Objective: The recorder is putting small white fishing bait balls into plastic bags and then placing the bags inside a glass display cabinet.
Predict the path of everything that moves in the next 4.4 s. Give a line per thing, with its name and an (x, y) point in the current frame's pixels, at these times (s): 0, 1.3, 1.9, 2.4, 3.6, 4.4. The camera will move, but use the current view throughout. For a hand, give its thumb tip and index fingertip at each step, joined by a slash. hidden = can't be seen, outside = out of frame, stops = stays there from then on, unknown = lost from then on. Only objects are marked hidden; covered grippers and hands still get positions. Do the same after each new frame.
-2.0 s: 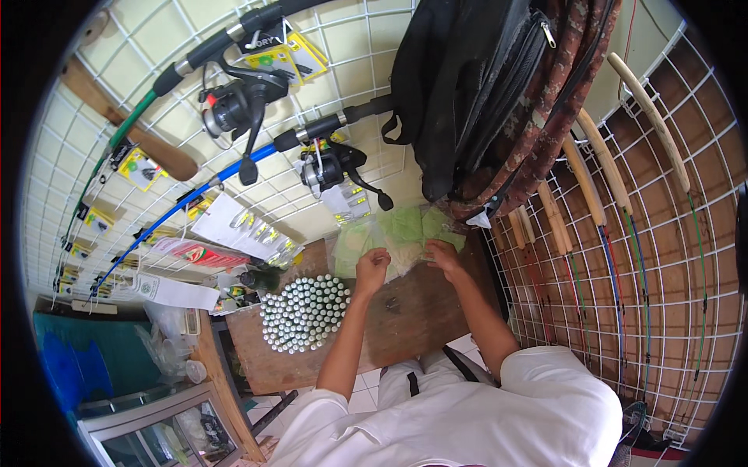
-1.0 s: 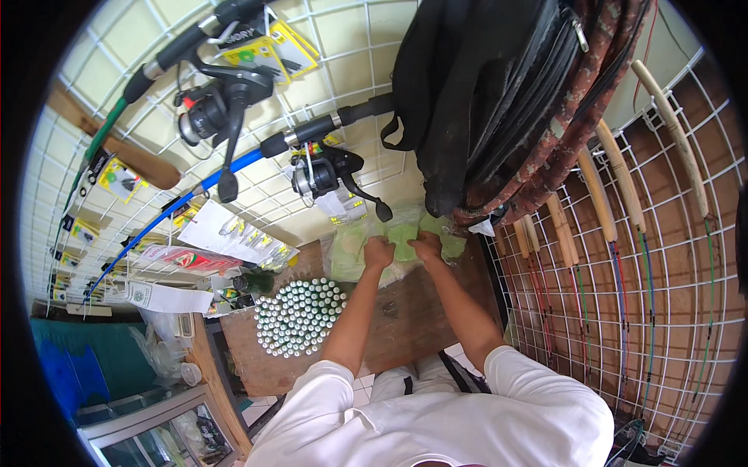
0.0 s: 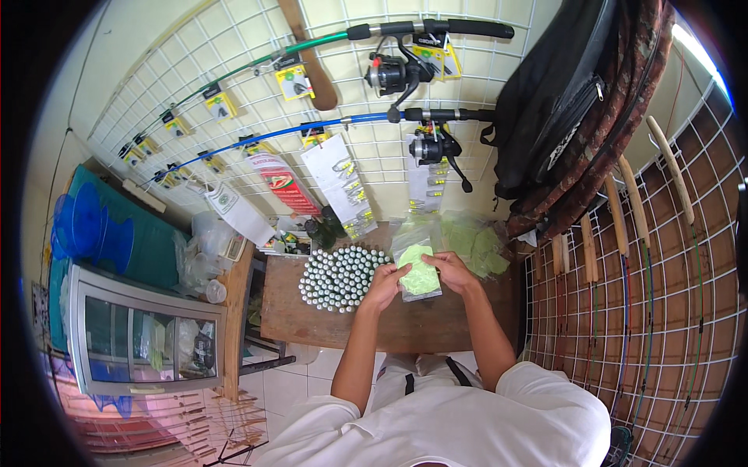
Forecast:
clear plastic bag of green bait: (418, 269) (255, 381) (220, 407) (209, 420) (224, 415) (202, 389)
metal-framed glass cabinet door: (152, 340) (152, 340) (152, 340) (151, 332) (161, 268) (161, 268)
left hand: (410, 267)/(414, 268) (277, 395)/(280, 388) (227, 408)/(226, 402) (215, 422)/(215, 417) (230, 416)/(231, 412) (219, 403)/(221, 397)
right hand: (423, 258)/(418, 262) (249, 363)/(250, 364) (210, 395)/(208, 393) (170, 387)/(165, 376) (224, 279)/(219, 271) (194, 373)/(188, 370)

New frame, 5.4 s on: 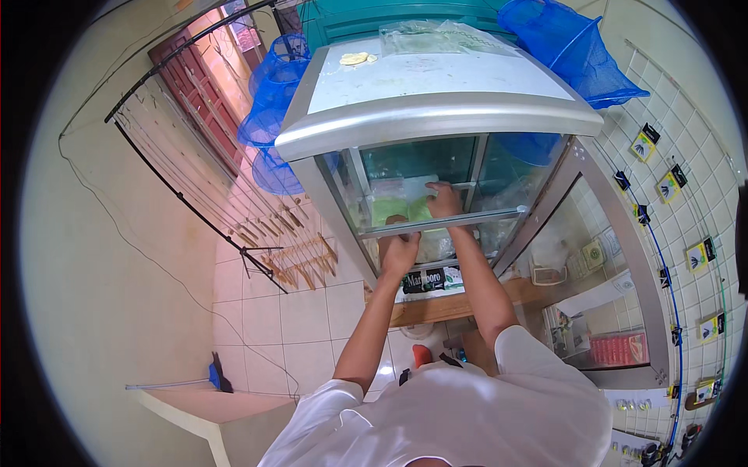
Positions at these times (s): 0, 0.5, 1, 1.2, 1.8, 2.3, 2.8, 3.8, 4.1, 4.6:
clear plastic bag of green bait: (418, 203) (417, 200) (416, 200) (415, 200) (415, 200) (415, 194) (418, 192) (430, 217) stops
metal-framed glass cabinet door: (584, 274) (584, 274) (584, 274) (584, 274) (584, 274) (584, 274) (584, 274) (584, 274) (584, 274) (558, 279)
left hand: (414, 231)/(406, 223) (423, 233)/(421, 227) (422, 236)/(421, 228) (423, 235)/(422, 229) (421, 236)/(420, 227) (421, 246)/(413, 227) (421, 249)/(413, 230) (420, 306)/(410, 276) (445, 359)/(446, 341) (457, 383)/(456, 375)
right hand: (432, 196)/(428, 183) (415, 199)/(416, 190) (416, 200)/(417, 191) (416, 199)/(417, 190) (416, 199)/(416, 190) (408, 201)/(414, 191) (398, 201)/(410, 187) (468, 278)/(462, 271) (565, 376)/(559, 360) (560, 359)/(562, 332)

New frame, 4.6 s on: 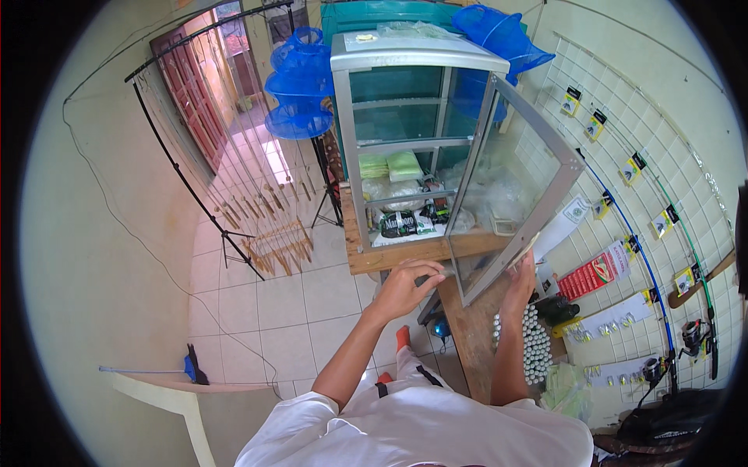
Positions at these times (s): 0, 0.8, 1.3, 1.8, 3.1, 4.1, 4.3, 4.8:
metal-framed glass cabinet door: (510, 193) (425, 164) (416, 166) stops
left hand: (440, 280)/(439, 277) (370, 219)/(369, 209) (371, 220)/(364, 204) (408, 316)/(403, 298) (539, 407)/(541, 401) (548, 408)/(545, 403) (549, 408)/(545, 405) (550, 414)/(552, 403)
right hand: (528, 261)/(526, 245) (392, 215)/(385, 206) (406, 209)/(391, 200) (485, 313)/(475, 307) (551, 425)/(550, 421) (546, 416)/(544, 418) (549, 418)/(548, 421) (544, 426)/(548, 419)

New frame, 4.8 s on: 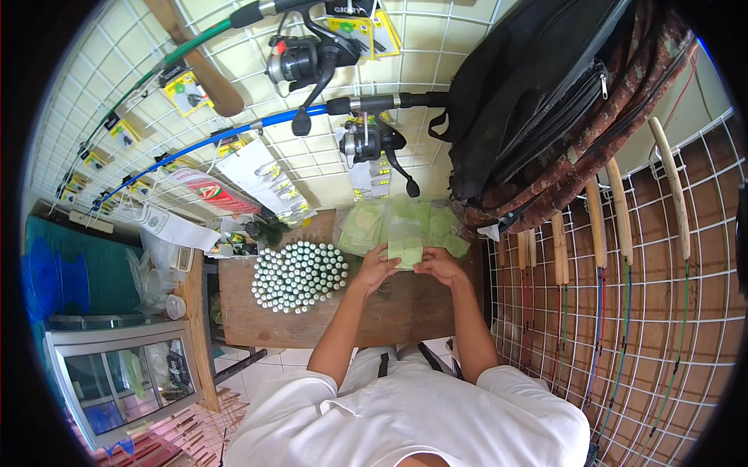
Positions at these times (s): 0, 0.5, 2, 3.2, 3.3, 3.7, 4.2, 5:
clear plastic bag of green bait: (404, 246) (391, 251) (331, 292) (222, 418) (220, 425) (211, 441) (205, 447) (192, 433)
metal-framed glass cabinet door: (129, 382) (129, 382) (129, 382) (129, 382) (129, 382) (129, 382) (123, 381) (121, 336)
left hand: (398, 261)/(391, 245) (389, 270)/(387, 252) (326, 296)/(330, 292) (218, 425)/(223, 418) (215, 432)/(219, 423) (210, 450)/(210, 440) (204, 456)/(201, 446) (191, 444)/(190, 433)
right hand: (414, 268)/(411, 255) (403, 260)/(400, 258) (336, 293)/(332, 287) (222, 419)/(221, 413) (218, 426)/(217, 421) (163, 413)/(154, 401) (159, 418)/(150, 408) (178, 342)/(176, 337)

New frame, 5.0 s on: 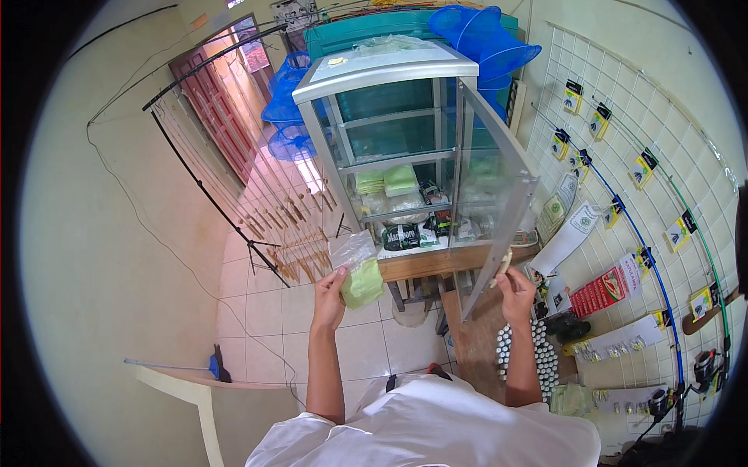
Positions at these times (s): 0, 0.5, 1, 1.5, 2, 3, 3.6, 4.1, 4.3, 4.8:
clear plastic bag of green bait: (358, 273) (369, 272) (368, 289) (352, 297) (383, 256) (398, 170) stops
metal-framed glass cabinet door: (489, 198) (498, 198) (510, 191) stops
left hand: (341, 271)/(353, 268) (351, 270)/(362, 266) (361, 286)/(373, 283) (361, 306)/(368, 296) (378, 281)/(386, 278) (396, 196)/(393, 200) (398, 202)/(395, 197) stops
right hand: (495, 277)/(495, 272) (513, 279)/(527, 275) (396, 277)/(395, 272) (378, 255)/(376, 257) (412, 214)/(409, 217) (411, 153)/(415, 157) (412, 181)/(417, 178) (423, 198)/(424, 196) (419, 189)/(420, 185) (393, 177)/(397, 164)

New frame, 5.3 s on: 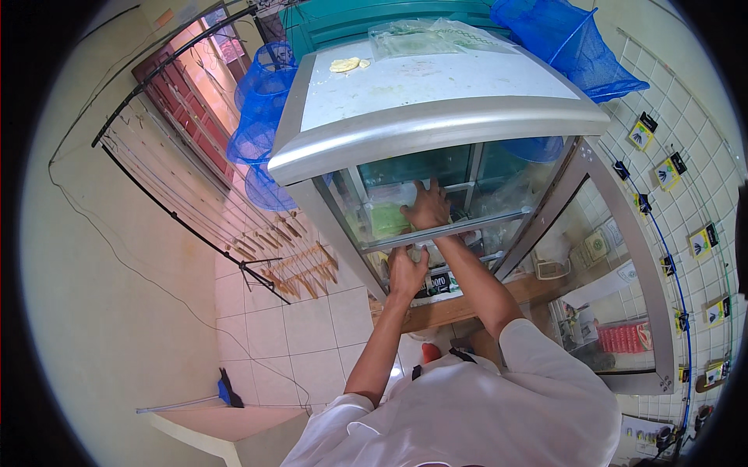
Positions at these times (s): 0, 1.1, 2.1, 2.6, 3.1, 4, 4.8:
clear plastic bag of green bait: (413, 207) (418, 204) (434, 221) stops
metal-framed glass cabinet door: (598, 274) (598, 274) (572, 280) (533, 280) (470, 245) (446, 234) (446, 234)
left hand: (423, 248)/(409, 234) (426, 256)/(412, 240) (472, 387)/(479, 373) (467, 395)/(470, 378) (407, 340)/(405, 323) (393, 379)/(393, 366) (443, 409)/(448, 398)
right hand: (405, 210)/(418, 182) (420, 201)/(422, 196) (585, 365)/(581, 345) (529, 363)/(510, 353) (432, 321)/(415, 310) (438, 371)/(431, 359) (535, 422)/(536, 410)

